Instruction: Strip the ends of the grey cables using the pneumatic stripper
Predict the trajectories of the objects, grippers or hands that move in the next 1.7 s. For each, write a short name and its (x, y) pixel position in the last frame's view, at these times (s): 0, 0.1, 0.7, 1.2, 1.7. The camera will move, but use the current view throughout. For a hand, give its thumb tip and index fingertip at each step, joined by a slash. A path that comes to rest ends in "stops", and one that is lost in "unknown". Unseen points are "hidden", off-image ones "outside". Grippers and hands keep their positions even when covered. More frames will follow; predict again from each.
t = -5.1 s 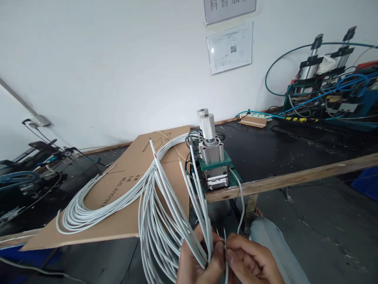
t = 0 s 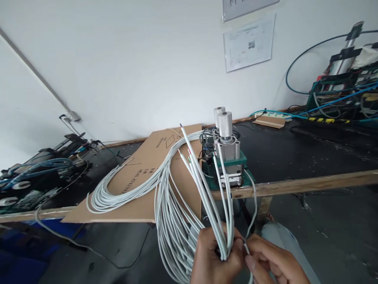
bundle of grey cables: (207, 209) (202, 204) (204, 203) (203, 201) (235, 205)
single grey cable: (249, 256) (248, 260) (251, 266) (254, 266) (254, 280)
left hand: (242, 242)/(242, 250) (241, 239)/(244, 250) (238, 244)/(239, 251) (236, 234)/(238, 242) (236, 248)/(238, 253)

